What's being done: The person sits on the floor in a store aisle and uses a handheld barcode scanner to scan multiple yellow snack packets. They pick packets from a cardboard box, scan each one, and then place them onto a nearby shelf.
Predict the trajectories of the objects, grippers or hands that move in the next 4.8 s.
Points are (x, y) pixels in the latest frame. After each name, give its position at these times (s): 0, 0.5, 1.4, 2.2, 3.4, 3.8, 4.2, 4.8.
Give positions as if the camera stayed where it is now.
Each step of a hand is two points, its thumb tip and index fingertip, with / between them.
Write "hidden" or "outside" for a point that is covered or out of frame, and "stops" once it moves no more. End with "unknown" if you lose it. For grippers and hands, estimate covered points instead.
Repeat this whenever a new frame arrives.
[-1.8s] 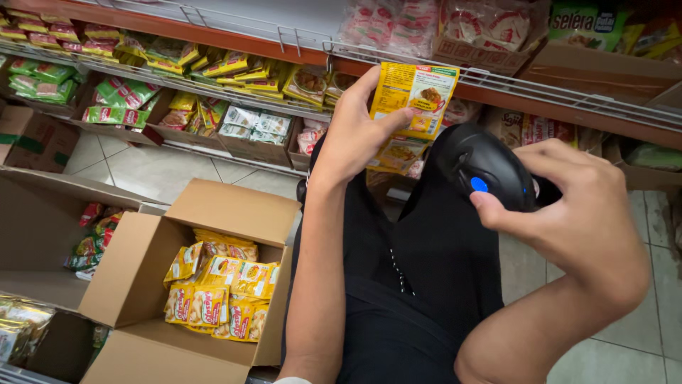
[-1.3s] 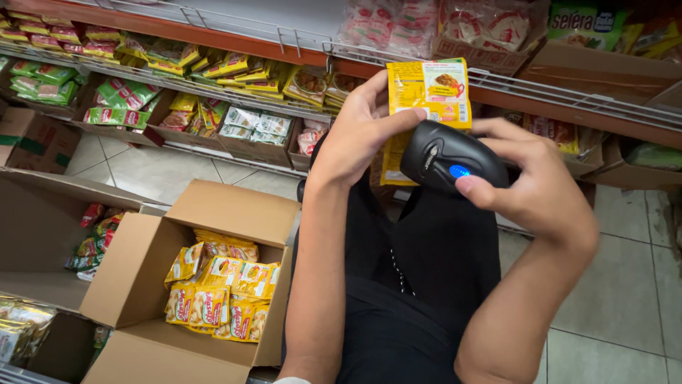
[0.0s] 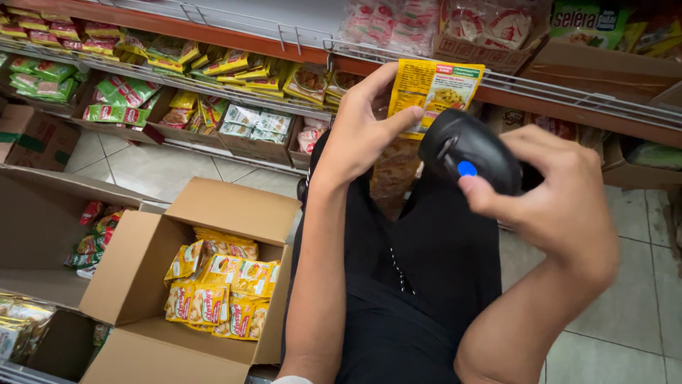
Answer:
black handheld barcode scanner: (469, 155) (489, 166) (488, 172) (501, 175) (387, 147) (384, 148) (424, 127) (533, 93)
strip of yellow Masako sachets: (424, 112) (420, 115) (418, 116) (419, 114) (361, 89) (327, 94) (344, 128) (431, 108)
left hand: (422, 113)/(421, 72) (416, 111)/(413, 69) (416, 111)/(413, 73) (416, 109)/(414, 69) (356, 73)/(346, 34) (305, 64)/(290, 27) (310, 87)/(296, 74) (381, 114)/(364, 125)
right hand: (471, 185)/(487, 153) (483, 199)/(507, 163) (486, 205)/(504, 169) (501, 212)/(518, 173) (370, 154)/(370, 149) (370, 159)/(369, 157) (409, 143)/(408, 136) (507, 89)/(508, 82)

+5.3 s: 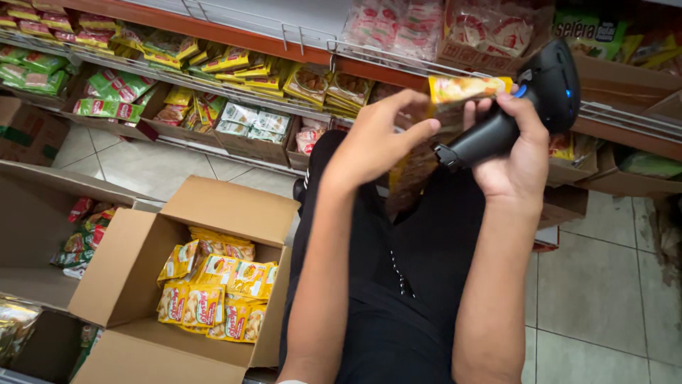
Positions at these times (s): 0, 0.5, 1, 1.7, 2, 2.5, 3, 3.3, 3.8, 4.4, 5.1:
black handheld barcode scanner: (533, 101) (538, 100) (522, 103) (530, 99) (532, 96) (516, 97) (461, 118) (453, 118) (540, 96) (541, 106) (451, 119)
strip of yellow Masako sachets: (448, 101) (430, 125) (424, 139) (436, 127) (434, 137) (432, 106) (414, 75) (400, 78) (446, 114) (477, 84) (399, 71)
left hand: (434, 123)/(430, 108) (422, 82)/(429, 72) (423, 101)/(416, 55) (435, 93)/(422, 64) (438, 97)/(419, 61) (426, 100)/(419, 87) (400, 64)/(396, 60) (380, 61)/(371, 47) (427, 113)/(427, 99) (453, 97)/(452, 82) (396, 63)/(380, 41)
right hand: (505, 98)/(515, 89) (493, 117)/(504, 96) (484, 124)/(494, 99) (482, 114)/(505, 85) (483, 109)/(508, 82) (476, 104)/(488, 96) (435, 127)/(440, 115) (420, 135)/(426, 121) (494, 112)/(488, 100) (502, 100)/(498, 90) (431, 113)/(417, 102)

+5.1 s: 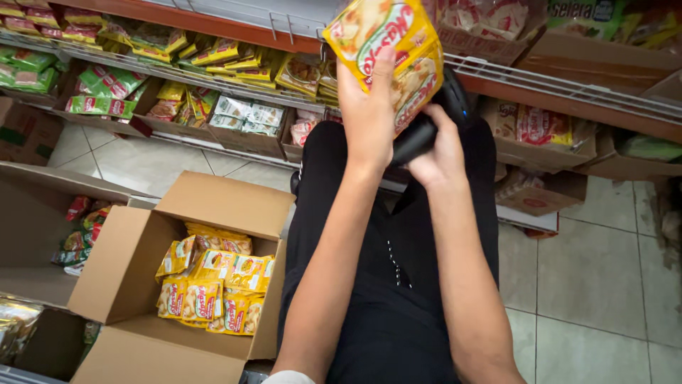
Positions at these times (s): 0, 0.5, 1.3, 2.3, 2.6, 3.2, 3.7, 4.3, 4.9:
black handheld barcode scanner: (445, 109) (464, 87) (459, 82) (494, 97) (522, 61) outside hidden outside outside
strip of yellow Masako sachets: (392, 59) (413, 81) (395, 98) (419, 117) (418, 99) outside hidden outside outside
left hand: (388, 49)/(371, 27) (403, 73)/(370, 51) (374, 67)/(357, 52) (409, 122)/(404, 45) (419, 80)/(410, 11) outside unknown
right hand: (425, 102)/(411, 91) (458, 96)/(421, 79) (466, 102)/(423, 86) (487, 93)/(460, 83) (464, 77)/(475, 50) unknown

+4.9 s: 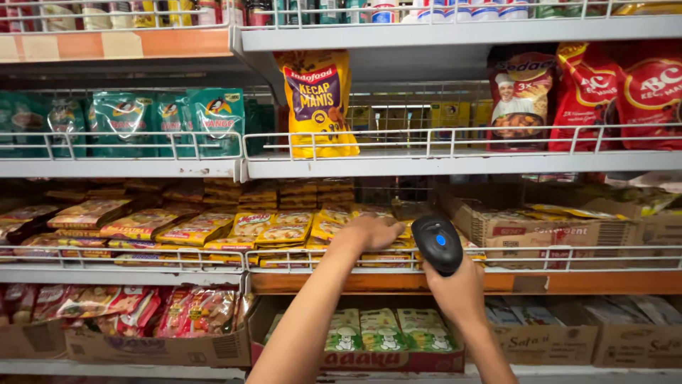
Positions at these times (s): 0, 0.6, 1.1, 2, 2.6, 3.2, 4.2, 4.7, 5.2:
black handheld barcode scanner: (437, 245) (433, 249) outside outside outside outside outside outside outside
left hand: (401, 224)/(394, 222) (393, 217)/(380, 215) outside outside outside outside outside outside outside
right hand: (426, 261)/(435, 251) (424, 263)/(435, 256) outside outside outside outside outside outside outside

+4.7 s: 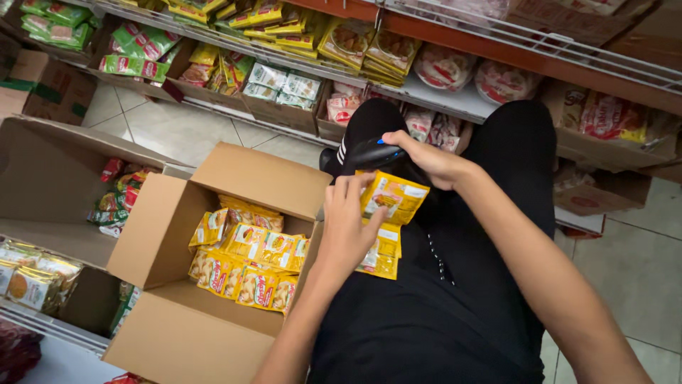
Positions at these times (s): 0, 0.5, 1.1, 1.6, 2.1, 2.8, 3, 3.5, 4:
black handheld barcode scanner: (377, 154) (394, 134) (462, 214) (439, 217) (444, 217) (444, 222) (448, 193) (535, 59) (519, 81)
strip of yellow Masako sachets: (388, 219) (392, 227) (391, 221) (392, 222) (392, 221) (393, 220) (395, 218) (420, 153) (412, 162)
left hand: (382, 210)/(371, 177) (385, 204)/(389, 181) (396, 190)/(394, 189) (397, 194)/(388, 187) (396, 196)/(388, 187) (401, 192)/(389, 189) (404, 182)/(399, 175) (427, 150)/(433, 113) (426, 123)/(427, 94)
right hand: (386, 137)/(371, 162) (410, 121)/(395, 143) (465, 234)/(473, 219) (436, 236)/(451, 217) (440, 243)/(460, 222) (447, 248)/(462, 227) (459, 207)/(448, 189) (607, 30)/(499, 43) (564, 63)/(509, 75)

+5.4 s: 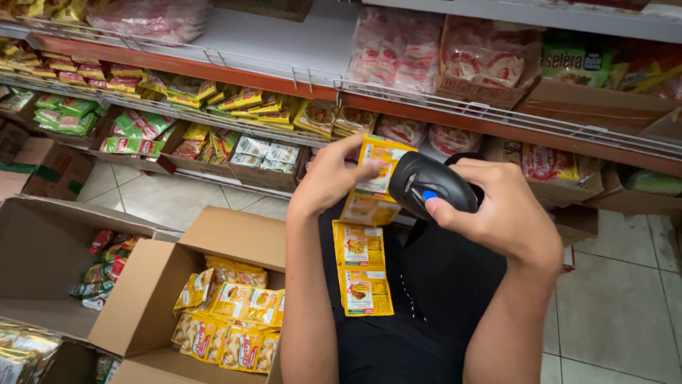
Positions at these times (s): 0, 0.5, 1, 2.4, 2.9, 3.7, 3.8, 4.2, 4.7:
black handheld barcode scanner: (430, 188) (426, 170) (446, 149) (442, 175) (479, 143) (448, 185) (448, 184) (447, 180) (462, 170)
strip of yellow Masako sachets: (369, 213) (368, 213) (371, 216) (383, 203) (400, 185) (388, 210) (388, 210) (388, 203) (404, 192)
left hand: (377, 166)/(376, 147) (371, 134)/(375, 137) (384, 162)/(382, 148) (392, 149)/(394, 134) (407, 175)/(408, 135) (397, 175)/(399, 158) (399, 175)/(401, 158) (400, 161)/(398, 145) (407, 165)/(405, 122)
right hand: (434, 208)/(440, 189) (453, 159)/(416, 177) (476, 139)/(436, 156) (460, 186)/(440, 164) (531, 130)/(458, 129) (449, 199)/(459, 186) (449, 199)/(458, 186) (450, 196)/(458, 185) (498, 168)/(449, 172)

